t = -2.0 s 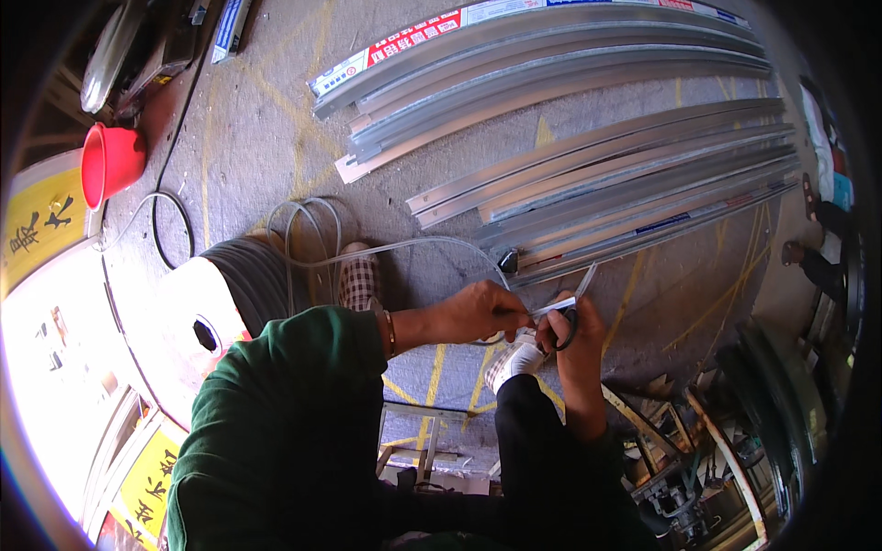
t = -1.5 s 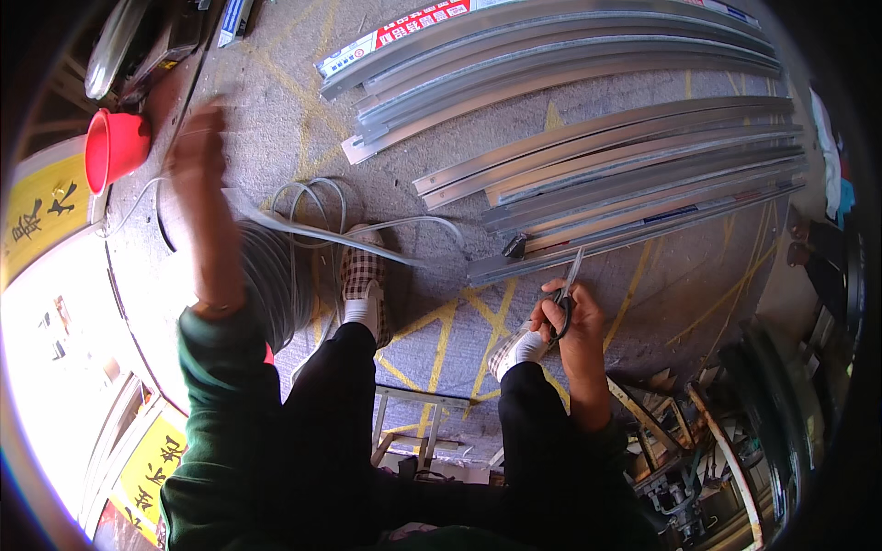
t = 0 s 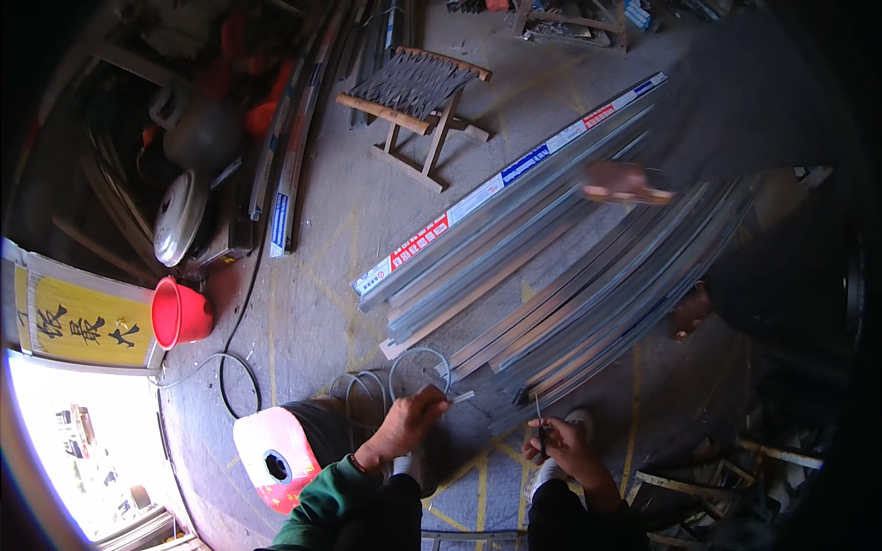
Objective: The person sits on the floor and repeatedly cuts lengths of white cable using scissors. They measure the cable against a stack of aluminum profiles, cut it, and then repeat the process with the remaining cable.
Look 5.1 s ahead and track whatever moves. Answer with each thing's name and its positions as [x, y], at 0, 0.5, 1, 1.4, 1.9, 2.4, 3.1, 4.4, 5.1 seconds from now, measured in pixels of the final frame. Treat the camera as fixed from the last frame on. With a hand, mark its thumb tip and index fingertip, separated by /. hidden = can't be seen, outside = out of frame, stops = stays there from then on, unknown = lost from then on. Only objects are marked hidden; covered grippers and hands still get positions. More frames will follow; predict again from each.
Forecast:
black-handled scissors: [540, 430] [534, 451] [533, 447] [522, 440] [536, 439] [536, 436] stops
grey-white cable strip: [418, 350] [422, 339] [431, 344] [389, 405] [396, 328] [407, 343] [390, 319] [396, 328] [396, 321]
left hand: [444, 409]/[443, 405] [475, 447]/[476, 441] [474, 452]/[469, 445] [501, 470]/[498, 463] [366, 365]/[366, 356] [418, 389]/[421, 387] [291, 326]/[289, 324] [440, 391]/[439, 386] [438, 392]/[440, 386]
right hand: [534, 443]/[532, 427] [534, 452]/[526, 452] [524, 454]/[522, 446] [516, 453]/[517, 440] [524, 450]/[527, 439] [524, 443]/[526, 432] [523, 442]/[524, 431] [530, 440]/[531, 430] [530, 439]/[531, 429]

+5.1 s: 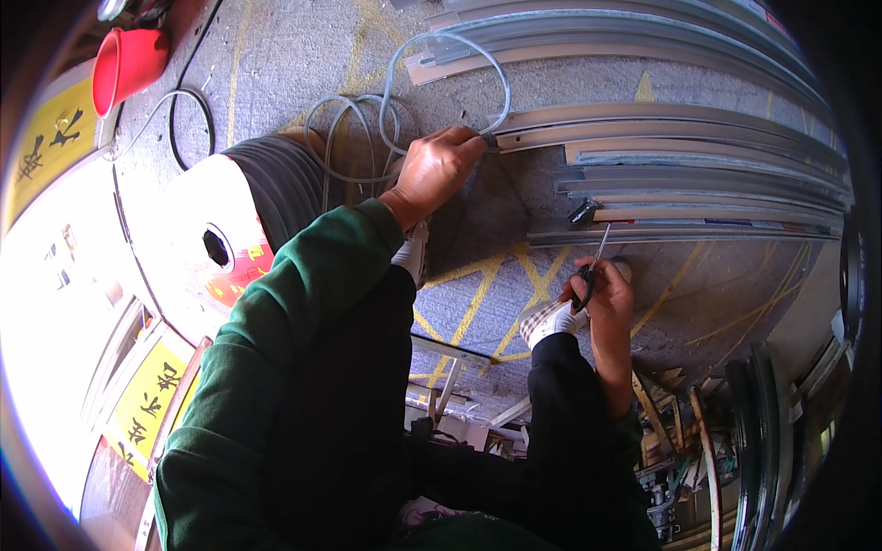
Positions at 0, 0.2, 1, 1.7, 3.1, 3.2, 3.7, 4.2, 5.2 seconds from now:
grey-white cable strip: [444, 34] [450, 31] [454, 28] [454, 27] [455, 27] [455, 27] [458, 29] stops
left hand: [474, 155]/[480, 149] [479, 156]/[487, 149] [475, 155]/[476, 150] [474, 157]/[473, 153] [473, 158]/[473, 152] [473, 157]/[473, 152] [488, 163]/[484, 157] [488, 160]/[488, 148] [496, 158]/[487, 149]

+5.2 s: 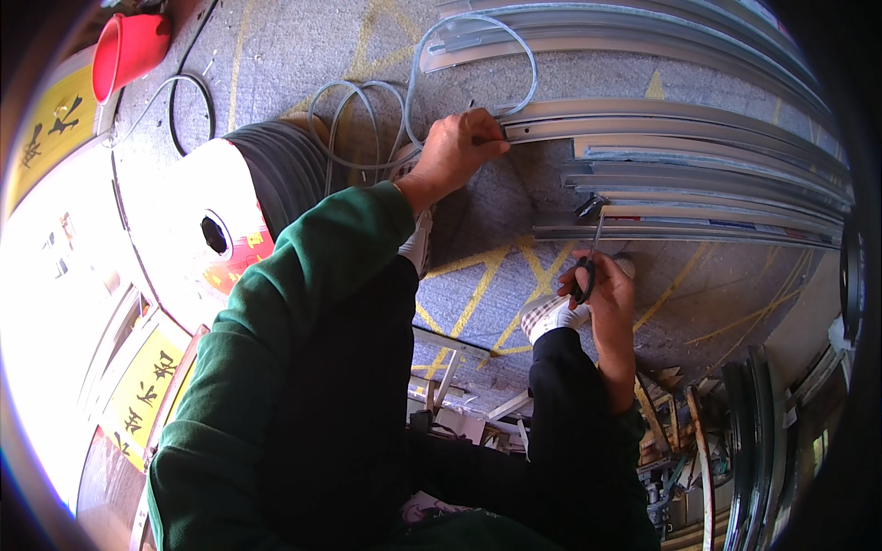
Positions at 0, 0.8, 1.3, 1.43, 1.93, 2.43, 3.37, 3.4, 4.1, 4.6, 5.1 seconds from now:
black-handled scissors: [587, 266] [569, 208] [534, 169] [533, 169] [526, 179] [597, 170] [570, 170] [567, 168] [689, 167] [647, 165] [587, 169]
grey-white cable strip: [473, 17] [474, 17] [487, 10] [486, 10] [481, 14] [471, 26] [457, 85] [457, 85] [500, 148] [486, 146] [373, 84]
aluminum profile with printed label: [674, 127] [674, 127] [674, 127] [674, 127] [680, 127] [636, 120] [690, 128] [690, 128] [690, 128] [690, 128] [697, 127]
left hand: [504, 149]/[494, 140] [493, 150]/[488, 141] [502, 151]/[497, 142] [501, 153]/[497, 143] [502, 156]/[501, 150] [507, 151]/[506, 137] [508, 206]/[507, 196] [510, 204]/[507, 193] [509, 195]/[507, 186] [482, 190]/[479, 179] [523, 144]/[547, 127]
right hand: [580, 271]/[576, 256] [578, 201]/[548, 205] [550, 153]/[519, 172] [549, 155]/[518, 174] [549, 164]/[518, 175] [611, 157]/[588, 156] [590, 161]/[550, 171] [589, 157]/[550, 168] [706, 157]/[689, 152] [670, 153]/[641, 154] [601, 149]/[572, 164]

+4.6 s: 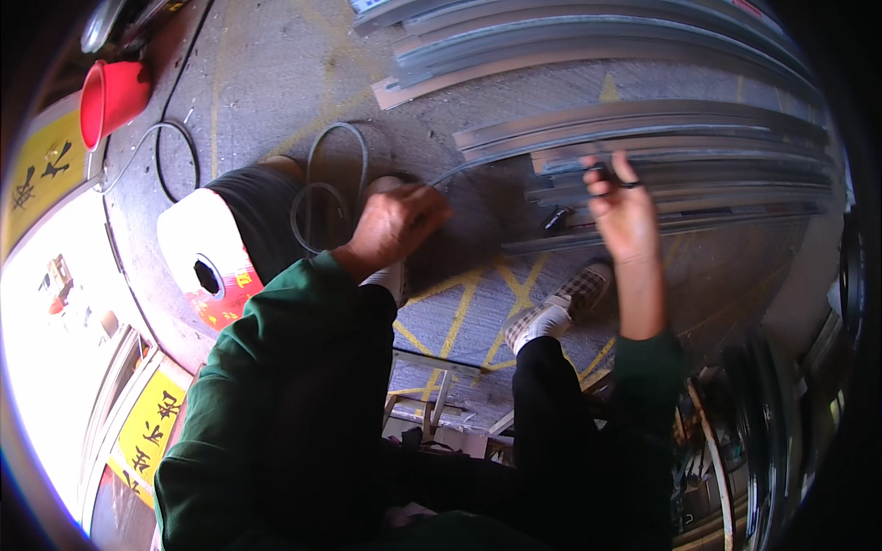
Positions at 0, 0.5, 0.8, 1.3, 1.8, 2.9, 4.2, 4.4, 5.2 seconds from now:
black-handled scissors: [606, 169] [546, 183] [556, 181] [582, 192] [565, 198] [569, 224] [570, 228] [619, 211] [641, 200]
grey-white cable strip: [448, 174] [339, 126] [339, 125] [340, 124] [341, 125] [352, 127] stops
aluminum profile with printed label: [641, 125] [649, 123] [654, 122] [655, 121] [665, 131] [680, 155] [689, 155] [702, 157] [692, 149]
left hand: [447, 216]/[443, 206] [483, 167]/[504, 148] [490, 157]/[509, 140] [495, 152]/[502, 145] [505, 168]/[515, 157] [514, 199]/[533, 169] [501, 202]/[528, 166] [495, 199]/[525, 165] [491, 191]/[517, 157]
right hand: [628, 153]/[599, 160] [558, 161]/[532, 179] [574, 162]/[549, 176] [607, 168]/[575, 181] [584, 179]/[552, 194] [587, 210]/[557, 222] [591, 211]/[565, 219] [633, 194]/[609, 200] [658, 192]/[629, 193]

